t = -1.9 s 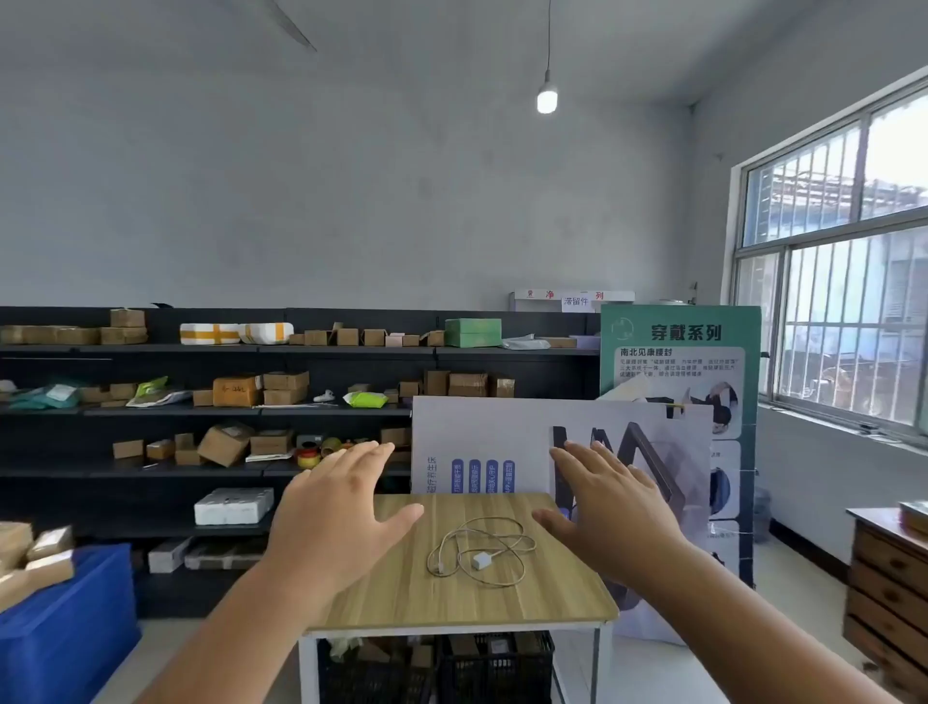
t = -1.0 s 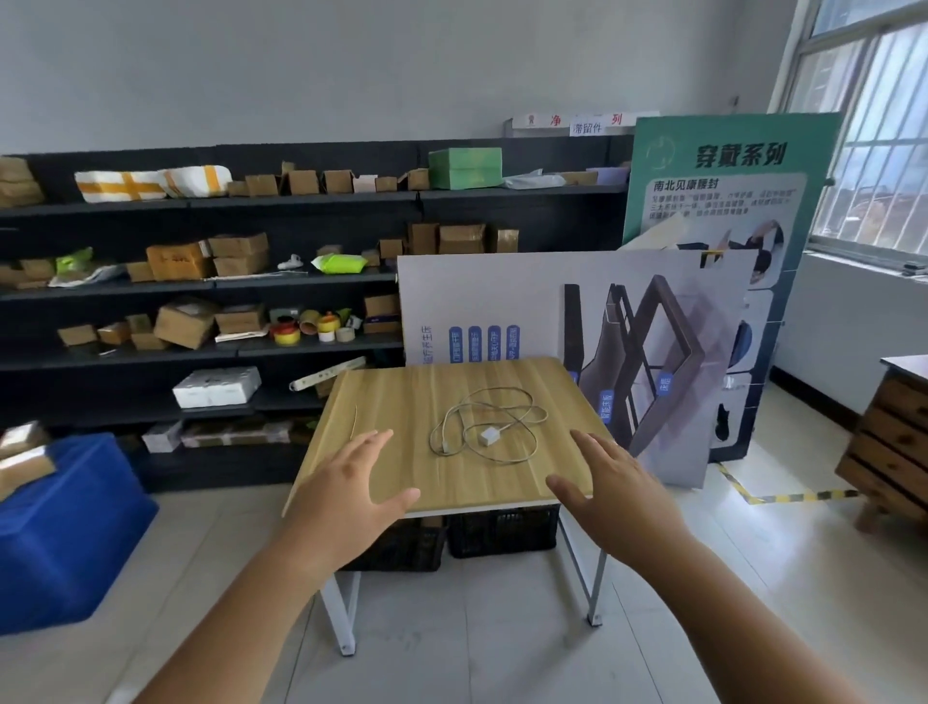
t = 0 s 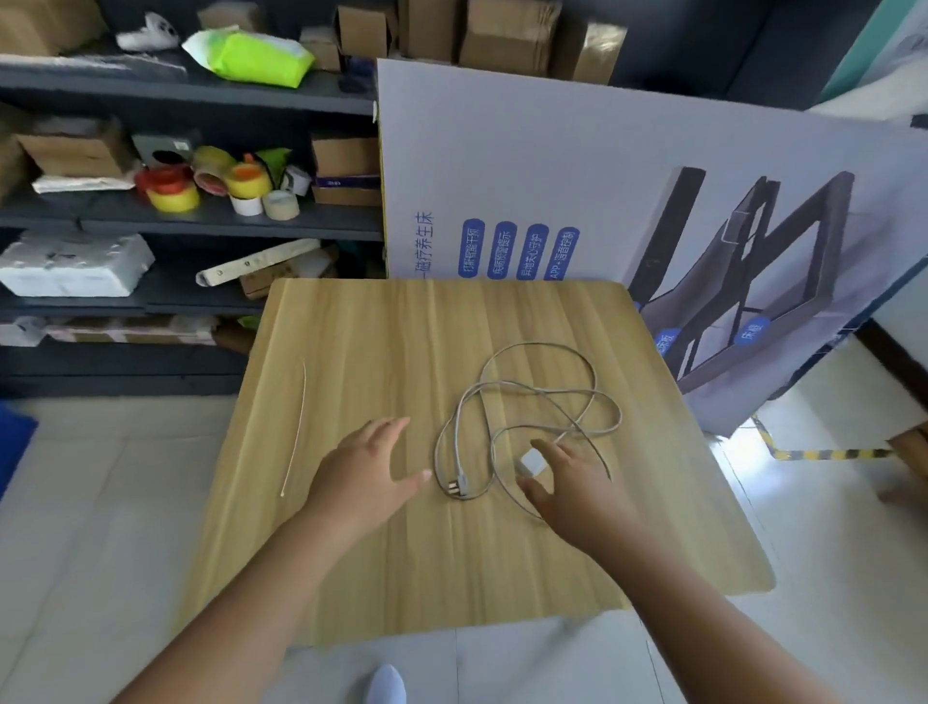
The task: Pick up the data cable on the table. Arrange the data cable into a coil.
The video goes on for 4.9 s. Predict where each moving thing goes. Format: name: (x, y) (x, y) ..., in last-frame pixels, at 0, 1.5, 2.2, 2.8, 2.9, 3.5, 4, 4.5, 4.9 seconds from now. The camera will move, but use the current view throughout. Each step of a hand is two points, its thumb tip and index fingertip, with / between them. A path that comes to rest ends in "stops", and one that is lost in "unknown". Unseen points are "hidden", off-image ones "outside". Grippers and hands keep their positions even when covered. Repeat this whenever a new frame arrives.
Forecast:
grey data cable: (525, 421) (542, 323) (580, 324) (613, 299) (606, 300) (585, 330) (596, 328) (595, 311) (592, 317)
left hand: (430, 463)/(403, 409) (505, 269)/(496, 245) (622, 279)/(631, 235) (554, 375)/(563, 418) (576, 356)/(593, 406) (569, 294)/(591, 209) (553, 320)/(537, 253) (560, 251)/(585, 255) (664, 180)/(654, 180)
right hand: (520, 472)/(535, 435) (687, 97)/(653, 121) (624, 191)/(628, 218) (756, 94)/(736, 99) (741, 105)/(715, 103) (669, 203)/(635, 233) (647, 212)/(669, 228) (679, 221)/(682, 244) (610, 248)/(617, 261)

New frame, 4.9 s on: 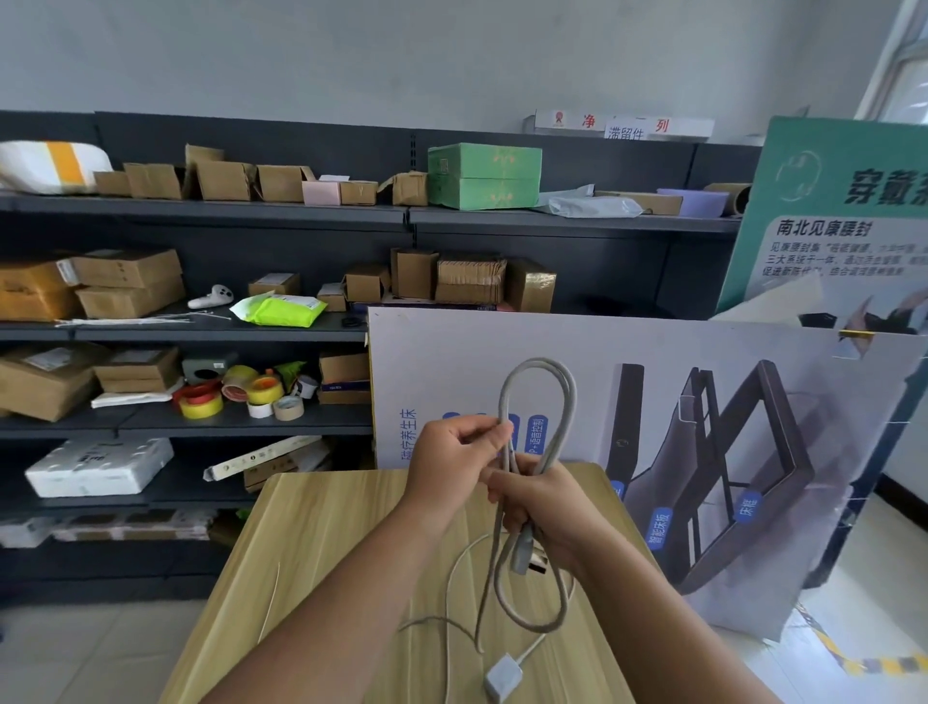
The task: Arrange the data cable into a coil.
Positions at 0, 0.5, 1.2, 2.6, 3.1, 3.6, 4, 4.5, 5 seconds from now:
grey data cable: (522, 515) (529, 506) (518, 515) (567, 513) (518, 520) (544, 498) (565, 495) (523, 512) (553, 512)
left hand: (510, 424)/(510, 421) (469, 545)/(499, 610) (503, 499)/(507, 463) (431, 470)/(449, 465) (499, 434)/(505, 431) (451, 544)/(485, 586) (433, 517)/(443, 505) (505, 498)/(494, 461) (511, 468)/(527, 489)
right hand: (481, 473)/(486, 484) (512, 421)/(520, 460) (506, 453)/(482, 481) (552, 470)/(567, 478) (481, 501)/(483, 496) (524, 425)/(544, 468) (553, 451)/(566, 468) (495, 482)/(484, 481) (518, 494)/(526, 489)

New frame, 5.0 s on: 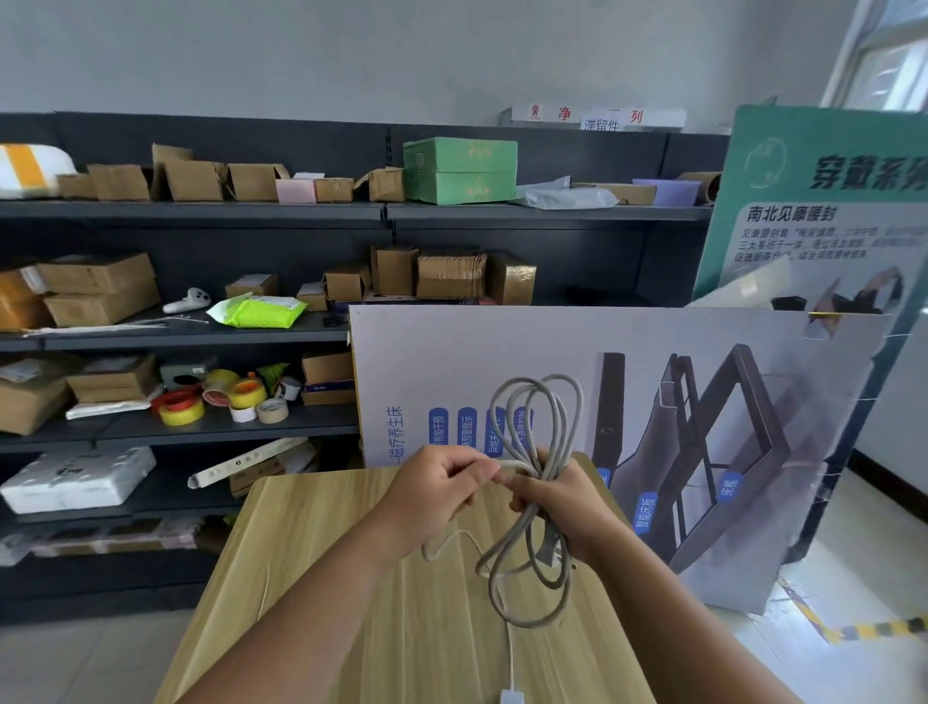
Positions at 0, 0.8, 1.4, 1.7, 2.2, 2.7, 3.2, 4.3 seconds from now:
grey data cable: (534, 496) (512, 512) (535, 474) (533, 473) (555, 488) (515, 481) (534, 474) (507, 496)
left hand: (491, 456)/(507, 476) (497, 454)/(504, 457) (438, 558)/(428, 592) (462, 506)/(473, 514) (425, 453)/(431, 432) (498, 472)/(512, 435) (456, 500)/(439, 449) (499, 452)/(508, 444)
right hand: (499, 482)/(507, 477) (472, 505)/(472, 490) (509, 432)/(527, 451) (500, 434)/(519, 447) (535, 452)/(542, 463) (488, 447)/(488, 454) (502, 440)/(528, 453) (477, 472)/(472, 466)

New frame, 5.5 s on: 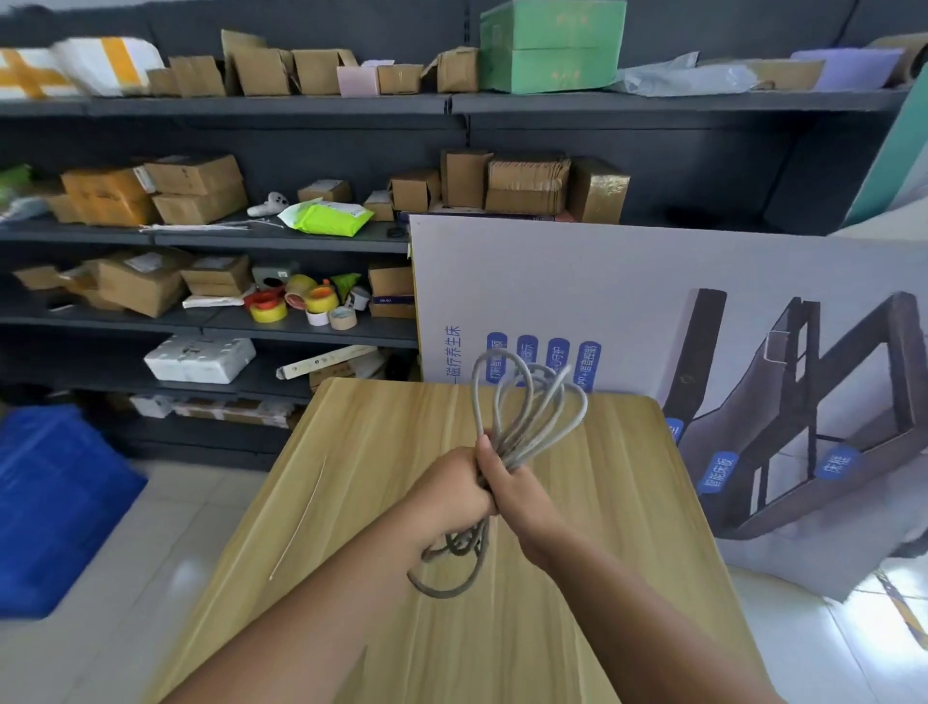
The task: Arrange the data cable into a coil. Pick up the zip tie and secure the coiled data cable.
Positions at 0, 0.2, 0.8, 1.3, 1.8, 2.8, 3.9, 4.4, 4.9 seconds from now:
grey data cable: (490, 472) (437, 502) (210, 499) (157, 557) (228, 508) (420, 444) (430, 437) (423, 426) (411, 410)
white zip tie: (300, 523) (300, 523) (300, 523) (317, 526) (311, 598) (494, 494) (437, 412) (431, 413) (472, 418)
left hand: (498, 494)/(509, 491) (454, 504)/(453, 520) (237, 499)/(223, 517) (182, 556)/(165, 575) (251, 508)/(237, 525) (441, 467)/(426, 470) (456, 452)/(461, 419) (453, 444)/(459, 425) unknown
right hand: (475, 437)/(465, 441) (430, 454)/(422, 480) (302, 533)/(296, 536) (273, 571)/(273, 571) (290, 516)/(281, 516) (437, 431)/(426, 429) (443, 419)/(432, 388) (432, 413)/(430, 361) (363, 392)/(371, 373)

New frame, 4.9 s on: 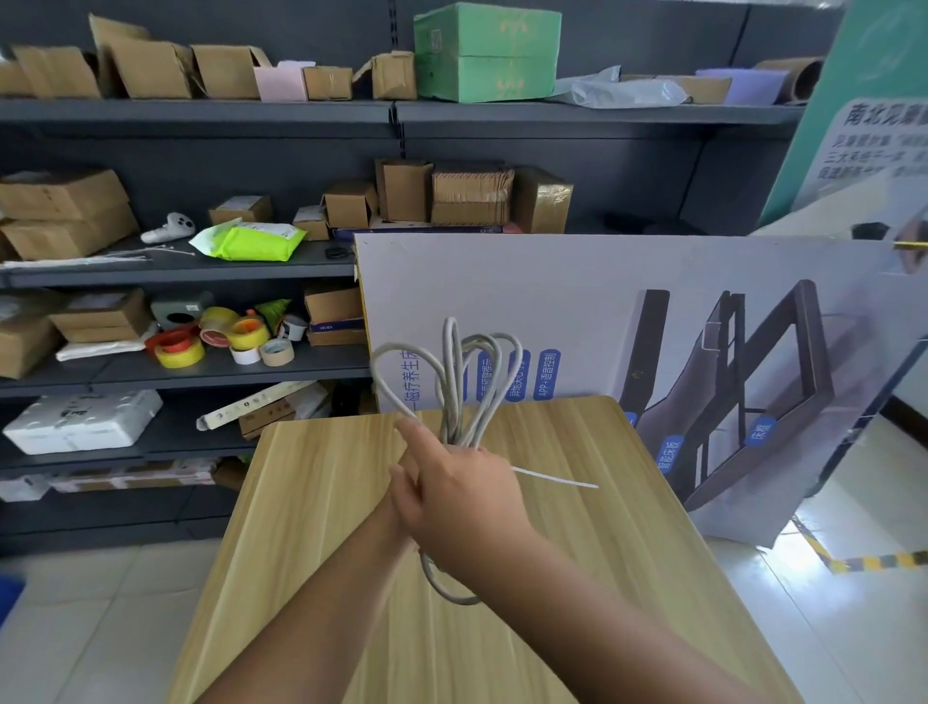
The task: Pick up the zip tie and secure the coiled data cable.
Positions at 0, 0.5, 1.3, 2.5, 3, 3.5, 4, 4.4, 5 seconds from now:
grey data cable: (440, 471) (419, 453) (432, 458) (420, 459) (421, 453) (419, 449) (394, 445) (410, 444) (433, 464)
white zip tie: (515, 470) (478, 422) (484, 418) (463, 431) (464, 425) (464, 428) (458, 440) (486, 434) (487, 445)
right hand: (397, 468)/(401, 441) (448, 443)/(437, 437) (595, 385)/(545, 373) (489, 454)/(487, 455) (480, 454)/(483, 442) (481, 453)/(489, 462) (512, 455)/(515, 470) (512, 439)/(515, 436) (464, 455)/(461, 450)

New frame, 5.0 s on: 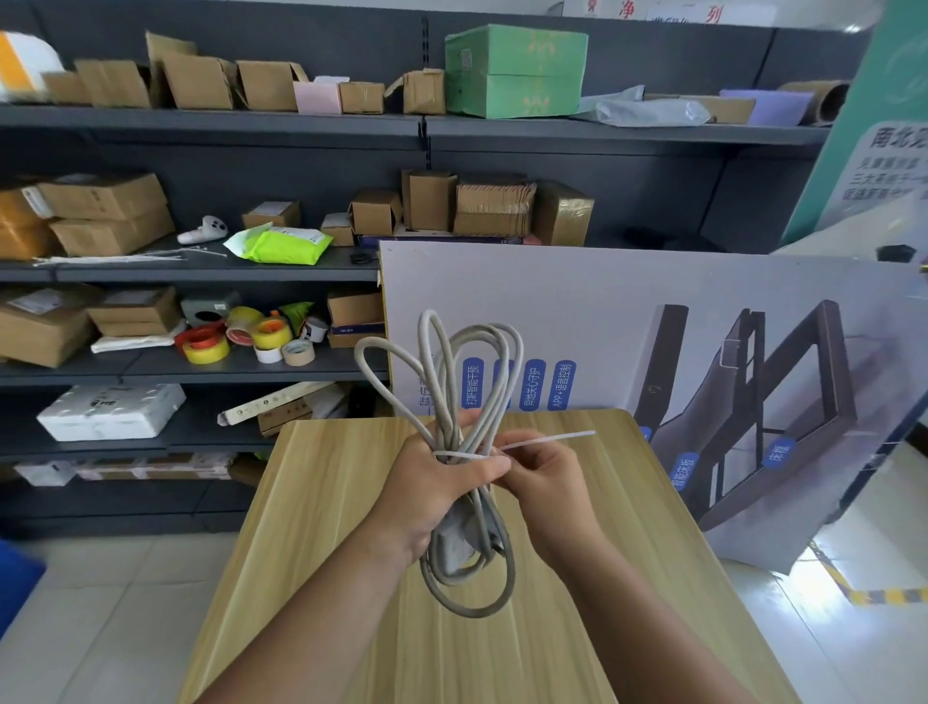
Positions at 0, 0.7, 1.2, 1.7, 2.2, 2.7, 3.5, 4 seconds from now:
grey data cable: (455, 462) (438, 452) (431, 449) (443, 446) (450, 453) (480, 479) (505, 624) (501, 688)
white zip tie: (508, 446) (494, 452) (512, 425) (535, 424) (543, 438) (515, 401) (514, 606) (506, 668)
left hand: (504, 461)/(498, 425) (472, 450)/(466, 444) (460, 447)/(461, 443) (471, 442)/(466, 432) (476, 424)/(470, 426) (449, 463)/(471, 448) (433, 604)/(433, 605) (435, 693)/(428, 689)
right hand: (485, 455)/(481, 450) (496, 453)/(494, 458) (554, 409)/(548, 415) (577, 410)/(571, 420) (578, 427)/(558, 426) (566, 495)/(551, 475) (575, 643)/(563, 607) (567, 690)/(557, 637)

